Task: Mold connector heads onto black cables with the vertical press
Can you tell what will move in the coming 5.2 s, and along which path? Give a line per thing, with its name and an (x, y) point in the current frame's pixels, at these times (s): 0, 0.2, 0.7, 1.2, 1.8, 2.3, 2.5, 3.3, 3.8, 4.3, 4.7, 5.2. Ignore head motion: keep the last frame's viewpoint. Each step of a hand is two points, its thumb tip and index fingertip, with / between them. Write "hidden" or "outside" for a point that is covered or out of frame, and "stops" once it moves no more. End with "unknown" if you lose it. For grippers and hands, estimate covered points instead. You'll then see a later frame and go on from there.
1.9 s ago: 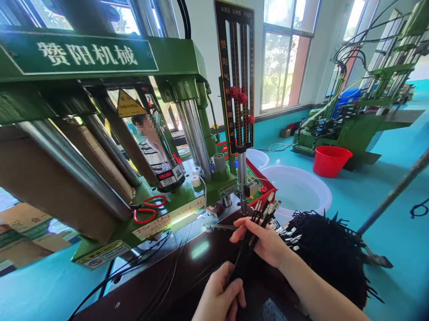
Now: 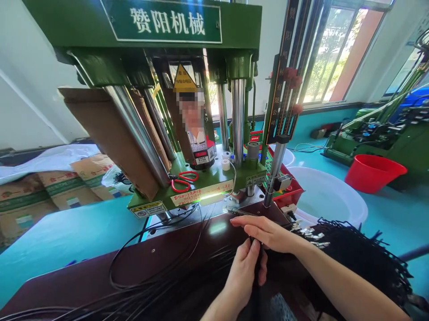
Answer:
small bunch of black cables with metal plugs: (256, 259) (242, 246) (231, 252) (260, 263) (253, 260) (256, 264) (257, 263) (256, 261) (255, 263) (250, 258) (255, 260) (253, 267)
metal connector holder bar: (243, 212) (243, 212) (246, 214) (264, 230) (265, 231) (264, 233) (264, 233) (262, 229) (261, 232) (265, 228) (261, 231) (256, 236)
left hand: (260, 238)/(264, 250) (249, 233)/(251, 241) (241, 233)/(237, 241) (273, 257)/(270, 260) (260, 246)/(260, 251) (268, 252)/(264, 256) (267, 252)/(264, 256) (261, 240)/(260, 251) (261, 241)/(259, 252) (242, 225)/(243, 234) (257, 234)/(256, 249) (255, 239)/(251, 254)
right hand: (244, 227)/(230, 221) (250, 218)/(242, 211) (273, 216)/(265, 209) (279, 244)/(267, 236) (277, 247)/(269, 236) (277, 247)/(267, 237) (276, 249)/(266, 238) (277, 248)/(268, 238) (275, 253)/(267, 240) (279, 247)/(271, 236) (277, 250)/(267, 239) (273, 253)/(261, 242)

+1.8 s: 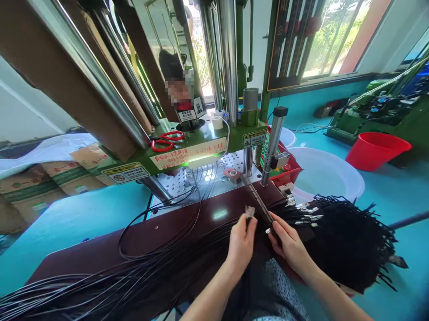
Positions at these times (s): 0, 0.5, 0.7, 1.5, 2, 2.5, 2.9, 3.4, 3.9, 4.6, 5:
metal connector holder bar: (261, 207) (260, 209) (260, 209) (259, 206) (257, 208) (262, 205) (257, 208) (252, 212) stops
left hand: (255, 220)/(255, 225) (263, 225)/(259, 228) (262, 225)/(259, 229) (256, 215)/(255, 224) (256, 216)/(255, 225) (238, 202)/(240, 210) (252, 209)/(251, 222) (250, 214)/(246, 227) (245, 207)/(239, 221) (230, 200)/(231, 214) (236, 203)/(233, 217)
right hand: (272, 220)/(265, 212) (271, 220)/(263, 213) (270, 222)/(262, 213) (271, 221)/(264, 213) (270, 225)/(263, 215) (273, 220)/(267, 211) (271, 223)/(263, 214) (268, 225)/(257, 217) stops

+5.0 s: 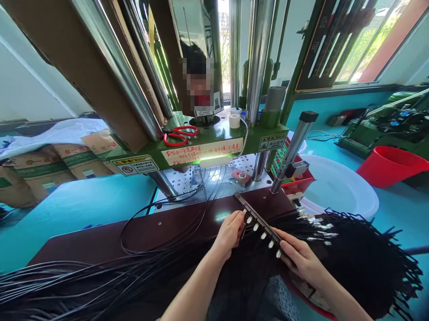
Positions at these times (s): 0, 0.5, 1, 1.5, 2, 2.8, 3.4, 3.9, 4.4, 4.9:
small bunch of black cables with metal plugs: (253, 250) (243, 238) (242, 239) (241, 242) (245, 241) (248, 230) stops
small bunch of black cables with molded heads: (166, 203) (166, 203) (166, 203) (166, 203) (166, 203) (192, 206) (193, 205) (187, 202) (182, 199) (183, 205)
metal connector holder bar: (260, 222) (252, 215) (257, 226) (254, 227) (260, 223) (259, 216) stops
left hand: (246, 210)/(241, 224) (240, 208)/(239, 214) (244, 212)/(240, 216) (241, 216)/(238, 216) (241, 213)/(238, 208) (216, 195)/(208, 195) (214, 196)/(208, 194) (213, 196)/(206, 192) (213, 198)/(204, 194) (215, 198)/(206, 196)
right hand: (279, 240)/(268, 229) (273, 234)/(264, 227) (354, 236)/(358, 231) (341, 239)/(347, 233) (358, 238)/(360, 228) unknown

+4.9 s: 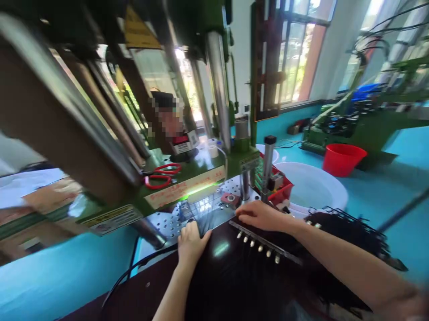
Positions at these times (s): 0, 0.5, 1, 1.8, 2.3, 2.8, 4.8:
small bunch of black cables with molded heads: (171, 250) (180, 247) (210, 234) (215, 268) outside (3, 247) (120, 253)
metal connector holder bar: hidden hidden hidden (199, 222) (233, 206) (221, 212) (234, 214)
left hand: (207, 230)/(197, 230) (207, 230)/(200, 227) (206, 226)/(212, 221) (229, 281)/(231, 296) unknown

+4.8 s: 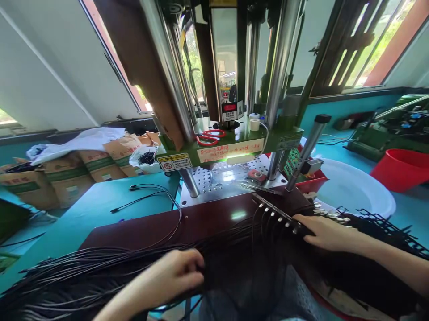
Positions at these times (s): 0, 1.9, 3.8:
small bunch of black cables with metal plugs: (269, 232) (238, 196) (241, 198)
metal connector holder bar: (282, 215) (234, 177) hidden
left hand: (199, 272)/(202, 270) (224, 179)/(220, 173) (232, 170)/(233, 171)
right hand: (310, 237)/(293, 224) (241, 172)/(244, 173) (230, 167)/(232, 168)

